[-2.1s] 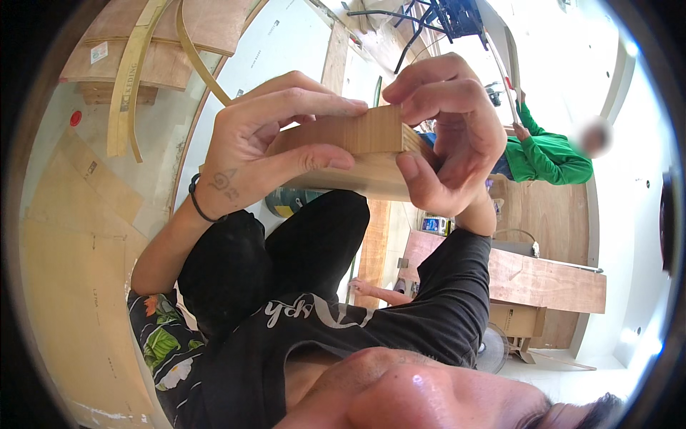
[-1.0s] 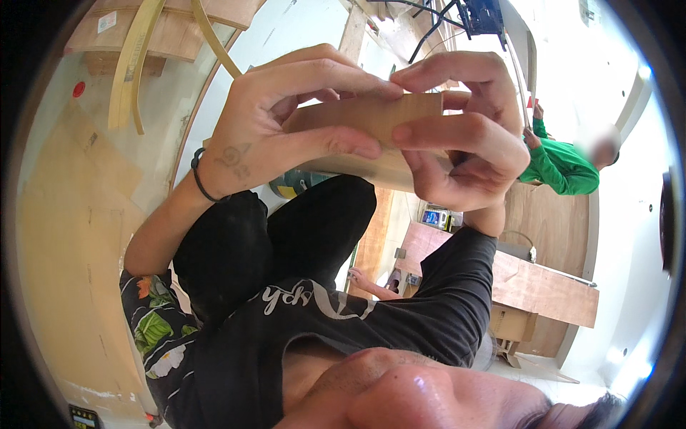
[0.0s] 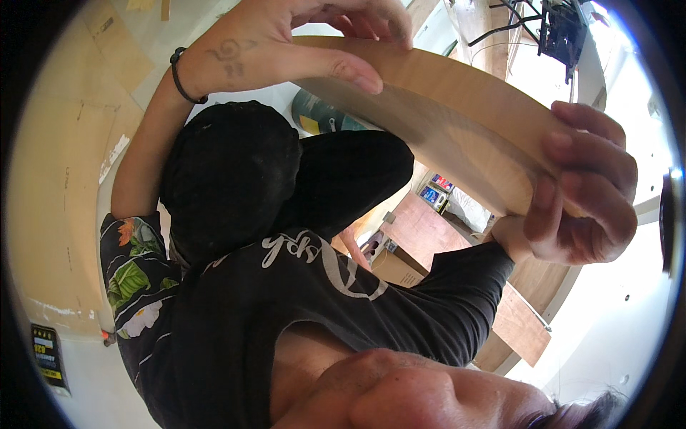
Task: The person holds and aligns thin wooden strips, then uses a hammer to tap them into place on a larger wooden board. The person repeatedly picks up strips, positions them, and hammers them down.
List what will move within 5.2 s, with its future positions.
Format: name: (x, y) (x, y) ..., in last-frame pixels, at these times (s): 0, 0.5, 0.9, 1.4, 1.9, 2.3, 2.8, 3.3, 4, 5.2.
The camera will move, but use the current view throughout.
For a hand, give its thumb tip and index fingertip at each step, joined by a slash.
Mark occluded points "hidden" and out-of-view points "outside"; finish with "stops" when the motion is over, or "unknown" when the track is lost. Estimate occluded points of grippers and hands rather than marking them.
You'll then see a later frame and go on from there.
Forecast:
plywood panel with veneer edge strip: (439, 118) (435, 118) (426, 114) (385, 104) (385, 98) (381, 100) (374, 101) (386, 99) (417, 104) (439, 109)
left hand: (367, 83)/(394, 45) (379, 95)/(411, 33) (349, 89)/(383, 30) (276, 70)/(287, 43) (278, 64)/(294, 37) (232, 63)/(229, 57) (232, 69)/(230, 56) (219, 46)/(220, 32) (237, 68)/(234, 59) (258, 59)/(256, 47)
right hand: (537, 168)/(562, 173) (534, 162)/(544, 145) (530, 142)/(498, 111) (503, 132)/(460, 100) (523, 144)/(488, 112) (528, 170)/(489, 136) (516, 178)/(482, 138) (534, 183)/(505, 157) (553, 190)/(520, 143) (566, 186)/(538, 150)

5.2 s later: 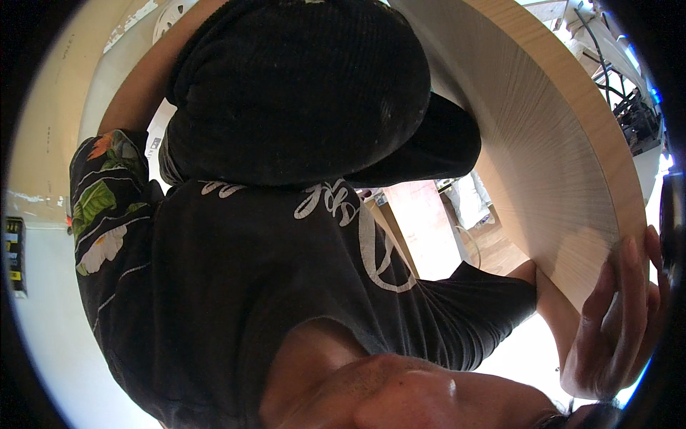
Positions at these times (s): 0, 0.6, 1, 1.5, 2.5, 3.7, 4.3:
plywood panel with veneer edge strip: (547, 139) (545, 139) (548, 141) (544, 140) (584, 163) (589, 190) (588, 198)
right hand: (597, 281)/(610, 255) (614, 231)/(613, 220) (602, 291)/(613, 271) (588, 283)/(608, 263) (603, 259)/(649, 225) (580, 259)/(603, 289) (577, 270)/(602, 297)

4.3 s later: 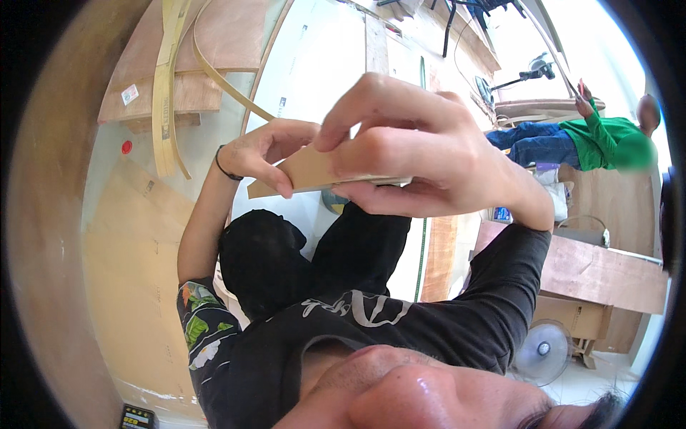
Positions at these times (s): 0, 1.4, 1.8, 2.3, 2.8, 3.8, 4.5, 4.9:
plywood panel with veneer edge strip: (316, 169) (356, 156) (380, 162) (462, 163) (415, 172) hidden outside outside
left hand: (279, 198)/(336, 144) (203, 200)/(199, 153) (197, 204)/(208, 144) outside (414, 213)/(344, 245) unknown
right hand: (351, 186)/(344, 169) (431, 169)/(477, 135) (451, 177)/(469, 131) (443, 162)/(440, 149) (429, 185)/(404, 154) (549, 153)/(524, 144) (269, 332)/(241, 328) (207, 419)/(201, 414)

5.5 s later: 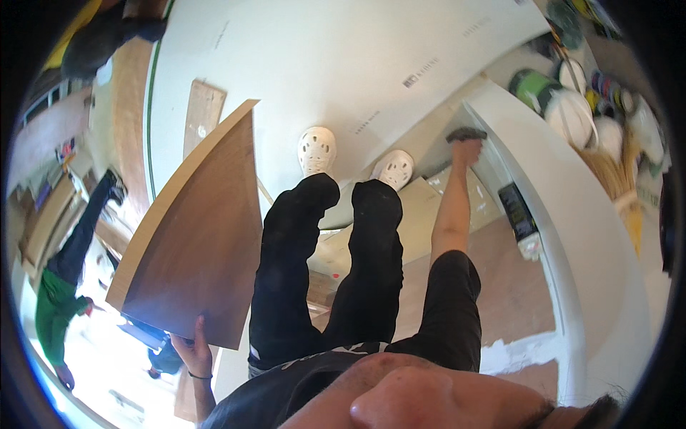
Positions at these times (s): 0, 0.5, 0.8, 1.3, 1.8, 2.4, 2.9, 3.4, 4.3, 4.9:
plywood panel with veneer edge strip: (198, 241) (234, 270) (209, 346) (197, 367) (158, 292) (176, 275) (167, 277) (173, 290) (164, 280) (167, 280)
orange-handled claw hammer: (465, 137) (450, 161) (424, 196) (350, 356) (244, 348) (207, 313) (187, 223) (211, 256) (200, 221) (198, 186)
left hand: (197, 319)/(187, 312) (241, 359)/(231, 352) (243, 396)/(229, 388) (208, 386)/(200, 378) (173, 310)/(164, 303) (186, 296)/(180, 291) (173, 298)/(171, 297) (181, 312)/(180, 310) (169, 295)/(168, 295) (174, 299)/(168, 297)
right hand: (456, 139)/(475, 142) (450, 165)/(460, 151) (427, 200)/(436, 181) (325, 334)/(318, 322) (220, 324)/(228, 319) (197, 296)/(203, 292) (175, 212)/(183, 207) (202, 244)/(209, 241) (182, 204)/(196, 204) (175, 178)/(190, 175)

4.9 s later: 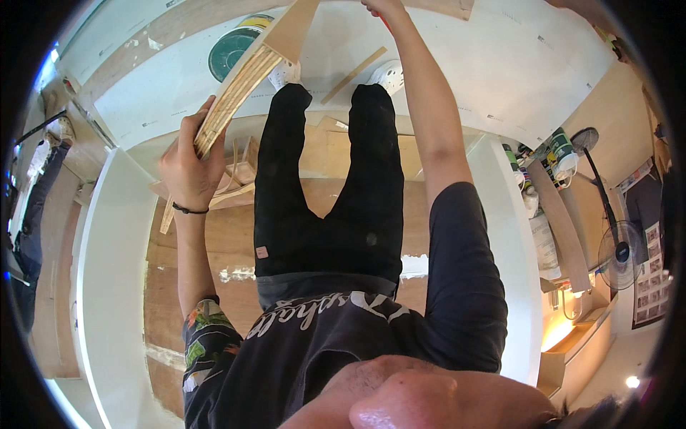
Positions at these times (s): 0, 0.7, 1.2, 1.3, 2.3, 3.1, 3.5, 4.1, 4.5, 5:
plywood panel with veneer edge strip: (247, 77) (237, 95) (234, 97) (233, 98) (228, 107) (230, 106) (230, 107) (231, 102) stops
orange-handled claw hammer: (384, 17) outside (383, 5) (382, 2) (396, 17) (408, 25) (414, 34) (416, 48) (412, 57) (425, 75)
left hand: (219, 127)/(206, 115) (230, 134)/(222, 111) (232, 133)/(225, 108) unknown
right hand: outside outside outside outside outside/(372, 7) outside/(380, 16) (389, 1)/(382, 20) (403, 10)/(391, 29) (401, 23)/(385, 40) (415, 32)/(386, 48)

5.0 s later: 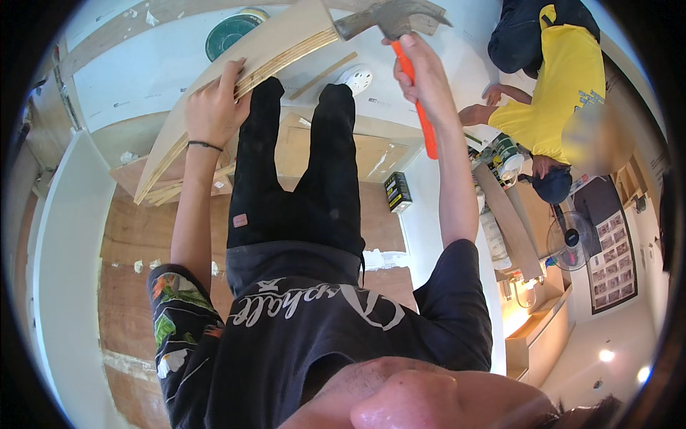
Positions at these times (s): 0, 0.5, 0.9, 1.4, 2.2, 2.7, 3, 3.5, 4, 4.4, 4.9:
plywood panel with veneer edge strip: (241, 64) (236, 63) (237, 61) (236, 69) (235, 70) (234, 62) (242, 62) (251, 62) (256, 65) (253, 62) (253, 55)
orange-handled claw hammer: (409, 64) (416, 62) (407, 65) (409, 58) (405, 88) (393, 83) (387, 68) (375, 47) (367, 34) (366, 29) (376, 41)
left hand: (245, 85)/(243, 62) (242, 81)/(239, 62) (242, 80)/(237, 65) (245, 80)/(240, 65) (243, 72)/(226, 68) (237, 73)/(219, 71) (238, 76)/(222, 71) (231, 85)/(223, 74) (226, 100)/(225, 80) (221, 97)/(219, 81) (221, 93)/(214, 79)
right hand: (409, 34)/(383, 44) (416, 30)/(389, 35) (411, 34)/(387, 40) (410, 26)/(384, 33) (384, 2)/(368, 15) outside/(364, 11) outside/(359, 8) outside/(355, 4) outside outside (373, 33)/(375, 41)

